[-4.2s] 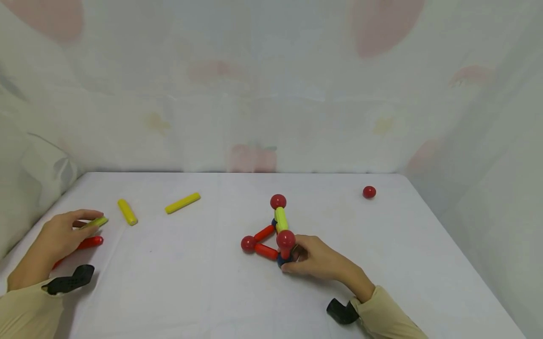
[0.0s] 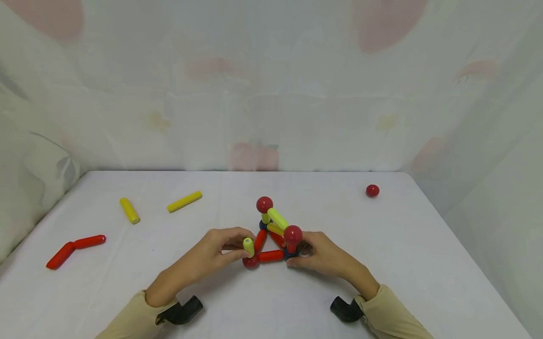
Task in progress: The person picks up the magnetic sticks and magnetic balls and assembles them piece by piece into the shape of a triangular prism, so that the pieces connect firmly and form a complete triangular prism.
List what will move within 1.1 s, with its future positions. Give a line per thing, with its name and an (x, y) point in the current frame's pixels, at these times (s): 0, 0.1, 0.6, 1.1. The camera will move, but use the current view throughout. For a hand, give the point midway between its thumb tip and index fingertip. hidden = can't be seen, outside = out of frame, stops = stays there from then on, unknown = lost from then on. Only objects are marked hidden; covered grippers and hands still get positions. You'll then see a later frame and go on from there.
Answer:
left hand: (246, 251) (247, 252) (248, 263) (247, 262)

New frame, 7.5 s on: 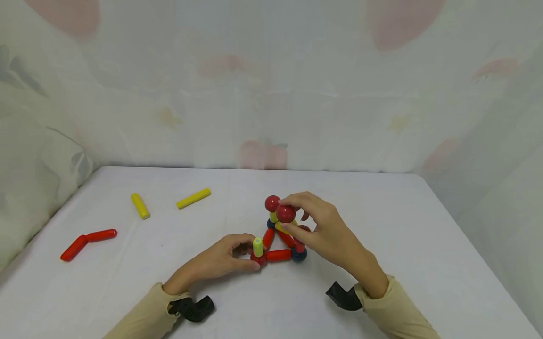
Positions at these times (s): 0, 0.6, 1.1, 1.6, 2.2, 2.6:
red magnetic ball: (286, 213) (269, 226) (257, 234) stops
right hand: (275, 218) (259, 232) (249, 238) (249, 241) (273, 236) (288, 237)

